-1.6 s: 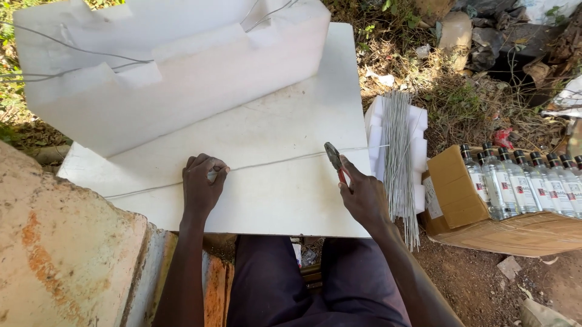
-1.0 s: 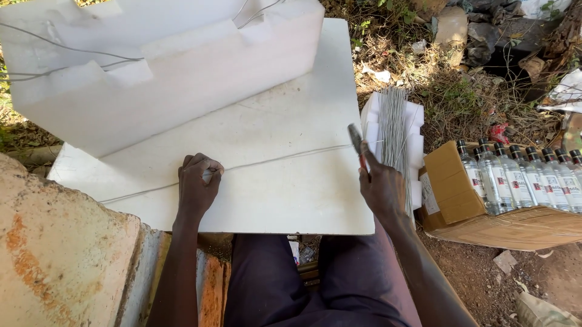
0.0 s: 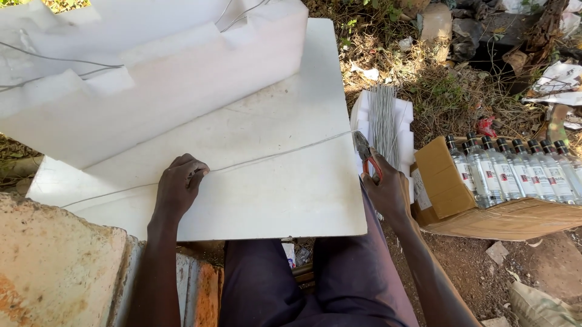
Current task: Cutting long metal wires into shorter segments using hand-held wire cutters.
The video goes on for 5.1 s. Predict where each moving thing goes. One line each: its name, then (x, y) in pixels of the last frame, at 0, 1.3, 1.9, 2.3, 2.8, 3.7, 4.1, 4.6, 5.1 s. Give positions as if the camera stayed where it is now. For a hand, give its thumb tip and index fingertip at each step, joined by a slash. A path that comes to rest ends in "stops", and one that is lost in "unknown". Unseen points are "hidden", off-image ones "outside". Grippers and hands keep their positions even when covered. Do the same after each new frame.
red-handled pliers: (366, 156) (314, 169) (316, 172) (315, 172) (317, 174) (313, 173) (292, 175) (284, 167) (294, 178)
nearly straight metal wire: (218, 169) (236, 141) (249, 158) (277, 157) (279, 158) (272, 171) (275, 164) stops
left hand: (206, 170)/(208, 173) (243, 137)/(242, 139) (196, 170)/(199, 168) (228, 170)/(229, 170) (212, 194)/(209, 189) (214, 191)/(214, 198) (219, 194)/(219, 198) (219, 196)/(218, 199) (217, 199)/(217, 200)
right hand: (366, 177)/(371, 151) (316, 190)/(319, 168) (318, 194)/(322, 173) (319, 194)/(322, 172) (318, 194)/(322, 174) (315, 194)/(319, 174) (302, 194)/(297, 171) (294, 185)/(287, 163) (295, 197)/(298, 172)

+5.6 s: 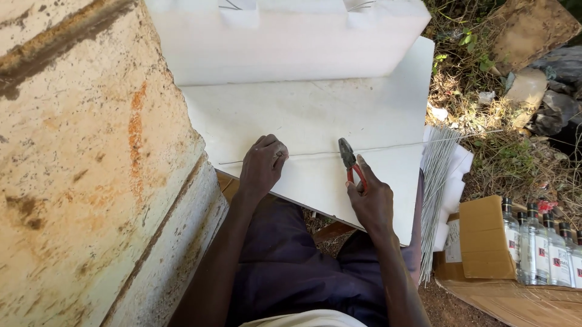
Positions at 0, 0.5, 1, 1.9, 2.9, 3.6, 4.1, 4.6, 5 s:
red-handled pliers: (351, 163) (348, 160) (354, 168) (379, 169) (385, 156) (400, 157) stops
nearly straight metal wire: (357, 151) (358, 150) (362, 150) (351, 140) (381, 125) (428, 156) (443, 149) (439, 150) (451, 149)
left hand: (285, 157)/(284, 157) (286, 155)/(284, 158) (282, 155)/(280, 156) (287, 169)/(285, 171) (325, 172)/(331, 178) (409, 194)/(419, 205) (415, 202)/(428, 224) (421, 203)/(422, 228) (419, 210)/(424, 235)
right hand: (350, 184)/(359, 157) (352, 181)/(353, 154) (348, 186)/(359, 164) (359, 185)/(371, 168) (368, 163)/(377, 156) (418, 158)/(418, 147) (432, 156)/(426, 146) (427, 160)/(422, 147) (451, 139)/(449, 124)

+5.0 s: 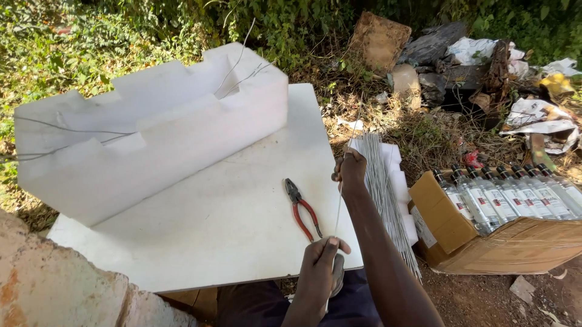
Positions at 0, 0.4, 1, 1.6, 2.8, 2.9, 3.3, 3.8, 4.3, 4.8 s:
nearly straight metal wire: (344, 168) (346, 168) (333, 166) (338, 164) (338, 149) (337, 148) (330, 151) (332, 147) (339, 152) (424, 204)
left hand: (336, 235)/(351, 255) (307, 265)/(324, 283) (303, 263)/(319, 236) (308, 266)/(324, 241) (341, 157)/(338, 150) (340, 156)/(339, 148) (328, 143)/(342, 141) (333, 143)/(344, 145) (339, 150)/(349, 150) (302, 170)/(298, 158)
right hand: (348, 156)/(341, 145) (375, 92)/(369, 91) (366, 74)/(369, 69) (371, 77)/(372, 73) (346, 192)/(347, 215) (344, 196)/(346, 217) (338, 201)/(351, 230) (339, 204)/(352, 232) (339, 214)/(362, 234) (435, 251)/(430, 248)

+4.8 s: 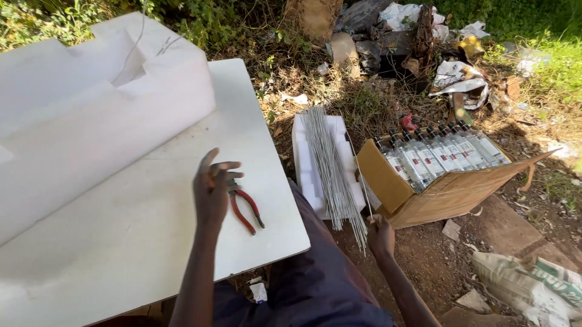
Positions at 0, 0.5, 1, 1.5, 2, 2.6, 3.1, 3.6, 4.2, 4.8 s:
nearly straight metal wire: (359, 177) (347, 182) hidden hidden hidden hidden hidden hidden hidden hidden
wavy metal wire: (123, 65) (123, 65) (123, 65) (123, 65) (123, 65) (9, 137) (2, 86) outside (215, 96) (246, 105)
left hand: (222, 166)/(217, 151) (179, 195)/(179, 186) (183, 197)/(182, 187) (182, 195)/(181, 185) (112, 167)/(113, 149) outside outside outside (185, 186)/(198, 180) (216, 226)/(225, 239)
right hand: (372, 221)/(368, 219) (352, 196)/(349, 195) (339, 213)/(343, 216) (337, 218)/(337, 221) (357, 195)/(348, 199) (365, 152)/(356, 158) (371, 165)/(363, 170) (312, 132)/(299, 127) (222, 52)/(226, 70) (254, 89)/(230, 89)

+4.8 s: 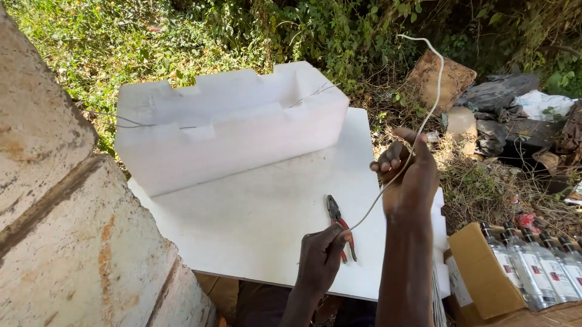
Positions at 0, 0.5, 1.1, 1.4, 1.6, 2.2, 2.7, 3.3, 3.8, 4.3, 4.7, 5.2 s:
wavy metal wire: (414, 147) (410, 151) (412, 151) (408, 148) (403, 149) (407, 154) (409, 158) (389, 175) (404, 186) (398, 184) (391, 212) (366, 218)
left hand: (348, 233)/(346, 248) (346, 231)/(348, 254) (342, 230)/(337, 258) (338, 229)/(336, 255) (338, 228)/(333, 255) (333, 224)/(327, 252) (334, 230)/(330, 263) (340, 235)/(335, 252) (340, 245)/(334, 270) (340, 243)/(335, 271) (323, 254)/(310, 279) (343, 242)/(339, 258)
right hand: (421, 138)/(399, 133) (408, 153)/(391, 151) (411, 153)/(397, 151) (408, 153)/(395, 145) (403, 153)/(389, 147) (408, 158)/(395, 152) (409, 163)/(396, 156) (390, 166)/(381, 159) (417, 169)/(404, 171) (415, 166)/(398, 167) (428, 179)/(416, 177) (399, 177)/(390, 174)

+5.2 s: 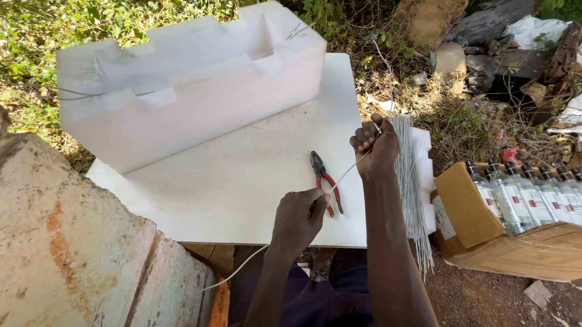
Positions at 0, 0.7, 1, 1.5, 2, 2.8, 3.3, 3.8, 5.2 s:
wavy metal wire: (350, 169) (346, 182) (356, 184) (355, 186) (350, 179) (344, 160) (343, 156) (354, 147) (348, 158)
left hand: (326, 196)/(323, 213) (327, 210)/(325, 221) (320, 219)/(315, 237) (332, 220)/(328, 243) (320, 223)/(322, 246) (314, 213)/(318, 228) (304, 216)/(312, 231) (317, 205)/(323, 213) (319, 212)/(328, 228)
right hand: (383, 122)/(374, 120) (390, 128)/(375, 135) (405, 126)/(392, 126) (408, 127)/(393, 118) (399, 113)/(379, 105) (377, 102)/(366, 107) (381, 89)/(366, 94) (381, 74)/(366, 79) (398, 68)/(383, 72)

